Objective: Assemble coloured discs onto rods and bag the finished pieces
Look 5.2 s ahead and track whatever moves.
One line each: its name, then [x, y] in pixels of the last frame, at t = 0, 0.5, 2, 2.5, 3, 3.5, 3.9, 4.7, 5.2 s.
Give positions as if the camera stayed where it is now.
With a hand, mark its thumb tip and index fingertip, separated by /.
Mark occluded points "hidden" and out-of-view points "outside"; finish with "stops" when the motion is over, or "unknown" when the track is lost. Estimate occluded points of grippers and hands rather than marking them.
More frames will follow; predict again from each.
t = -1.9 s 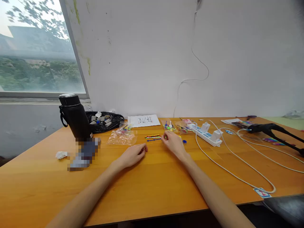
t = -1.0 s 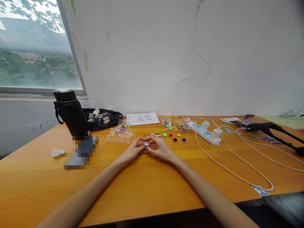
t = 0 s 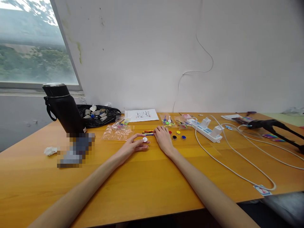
white disc: [145, 139] [143, 135] [142, 134] [142, 133] [138, 133] [111, 153] stops
white rod: [149, 134] [147, 128] [140, 133] [139, 132] [137, 133] [109, 154] stops
green disc: [164, 132] [164, 132] [164, 132] [164, 132] [164, 132] [164, 132] [153, 131] [144, 141] [144, 140]
left hand: [146, 139]/[145, 138] [143, 136]/[143, 133] [144, 136]/[144, 134] [143, 135]/[143, 134] [139, 132]/[141, 130] [116, 152]/[114, 150] [132, 140]/[130, 136] [148, 141]/[147, 140] [148, 141]/[149, 138]
right hand: [155, 132]/[155, 133] [151, 131]/[150, 131] [145, 136]/[146, 137] [144, 137]/[145, 138] [148, 135]/[145, 136] [165, 133]/[163, 131] [152, 134]/[152, 131] [149, 133]/[150, 134] [149, 132]/[149, 136]

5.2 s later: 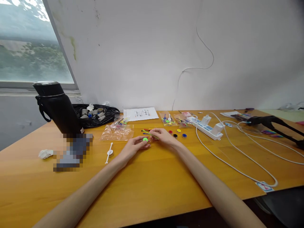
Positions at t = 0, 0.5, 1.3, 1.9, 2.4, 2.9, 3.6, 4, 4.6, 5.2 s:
green disc: [145, 139] [143, 135] [143, 134] [140, 131] [121, 143] [103, 153] stops
green rod: [147, 133] [141, 137] [140, 135] [139, 132] [122, 143] [103, 154] stops
black disc: [175, 136] [175, 136] [175, 136] [175, 136] hidden hidden [144, 141] [144, 140] [142, 138] [142, 137]
black rod: [149, 131] [149, 131] [149, 131] [149, 131] [149, 131] [149, 131] [149, 131] [148, 130] [147, 135] [143, 139]
left hand: [149, 140]/[150, 137] [146, 137]/[146, 132] [146, 137]/[147, 132] [140, 129]/[143, 128] unknown
right hand: [149, 130]/[150, 134] [146, 139]/[145, 139] [144, 134]/[145, 131] [148, 129]/[141, 132] [160, 126]/[155, 126] unknown

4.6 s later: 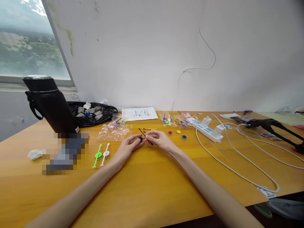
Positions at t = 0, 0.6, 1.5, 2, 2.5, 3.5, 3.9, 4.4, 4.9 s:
black disc: [140, 139] [141, 138] [143, 139] [141, 137] [124, 150] [118, 153] [116, 155] stops
black rod: [145, 136] [141, 140] [140, 138] [141, 137] [123, 151] [115, 155] stops
red disc: [170, 133] [170, 133] [170, 133] [170, 133] [170, 133] [162, 128] [147, 138] stops
left hand: [142, 138]/[143, 135] [144, 139]/[145, 134] [144, 140]/[146, 134] [143, 136]/[143, 131] [127, 150]/[127, 150] [152, 141]/[150, 135] [148, 138]/[149, 136] [147, 137]/[148, 136] [147, 136]/[147, 134]
right hand: [146, 136]/[146, 136] [143, 141]/[143, 141] [142, 142]/[139, 136] [143, 138]/[139, 134] [154, 129]/[150, 129] [161, 132]/[158, 130] [154, 136]/[148, 133] [156, 132]/[155, 133] [156, 128]/[156, 129]

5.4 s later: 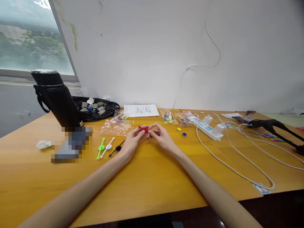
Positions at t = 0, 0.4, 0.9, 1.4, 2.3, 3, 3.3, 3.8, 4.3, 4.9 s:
red disc: [146, 130] [146, 129] [145, 129] [146, 131] [117, 129] [95, 149] stops
red rod: [144, 129] [144, 128] [144, 128] [144, 129] [118, 128] [94, 150] stops
blue disc: [184, 134] [184, 134] [184, 134] [184, 134] [184, 134] [184, 134] [176, 133] [159, 131] [146, 135] [144, 134]
left hand: [147, 130]/[149, 127] [148, 131]/[150, 126] [148, 131]/[147, 127] [147, 130]/[145, 126] [121, 132]/[119, 129] [98, 144]/[93, 148] [120, 132]/[117, 133] [152, 141]/[151, 134] [147, 136]/[146, 133] [145, 134]/[144, 131]
right hand: [149, 131]/[150, 130] [149, 131]/[151, 131] [147, 132]/[148, 136] [147, 133]/[147, 137] [139, 143]/[137, 143] [156, 132]/[155, 133] [179, 130]/[182, 128] [157, 132]/[157, 130] [152, 135]/[150, 131] [152, 131]/[152, 132]

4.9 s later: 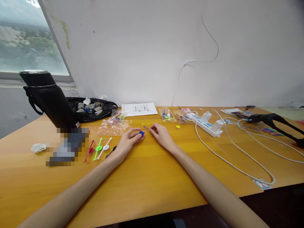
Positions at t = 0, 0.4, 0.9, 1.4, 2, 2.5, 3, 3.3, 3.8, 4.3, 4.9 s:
blue disc: [142, 134] [140, 132] [142, 131] [142, 130] [145, 131] [141, 127] [142, 128] [128, 125] [117, 146] stops
blue rod: [147, 129] [144, 126] [140, 132] [141, 132] [144, 130] [139, 126] [142, 129] [127, 125] [107, 147] stops
yellow disc: [178, 127] [178, 127] [178, 127] [178, 127] [178, 127] [178, 127] [178, 127] [178, 127] [172, 125] [166, 124] [142, 138]
left hand: [143, 133]/[141, 130] [143, 133]/[141, 130] [144, 135]/[144, 129] [144, 133]/[145, 129] [145, 133]/[146, 129] [138, 127]/[138, 126] [140, 129]/[142, 127] [131, 124]/[131, 125] [124, 138]/[127, 133] [131, 126]/[132, 125] [145, 140]/[143, 138]
right hand: [150, 130]/[150, 131] [147, 130]/[146, 128] [144, 133]/[145, 133] [144, 131]/[147, 128] [145, 130]/[147, 126] [145, 130]/[143, 134] [140, 137]/[139, 142] [141, 136]/[136, 139] [176, 123]/[174, 121] [165, 125]/[164, 124] [154, 126]/[151, 127]

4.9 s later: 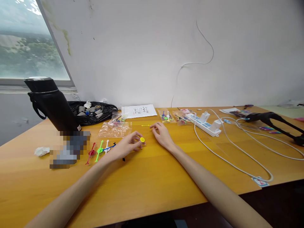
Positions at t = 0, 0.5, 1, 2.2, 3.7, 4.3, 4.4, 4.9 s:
yellow disc: [142, 139] [137, 131] [137, 130] [140, 130] [127, 126] [109, 169] stops
yellow rod: [148, 125] [147, 127] [143, 124] [140, 131] [127, 126] [113, 167] [114, 166] [110, 165]
left hand: [145, 141]/[143, 139] [140, 132]/[139, 131] [140, 132]/[139, 128] [141, 133]/[143, 128] [128, 125]/[127, 123] [112, 170]/[111, 167] [113, 171]/[111, 167] [109, 165]/[107, 161]
right hand: [153, 128]/[150, 128] [150, 126]/[150, 128] [146, 129]/[146, 128] [142, 133]/[143, 134] [142, 133]/[138, 140] [142, 135]/[139, 141] [142, 134]/[139, 141] [145, 131]/[142, 137]

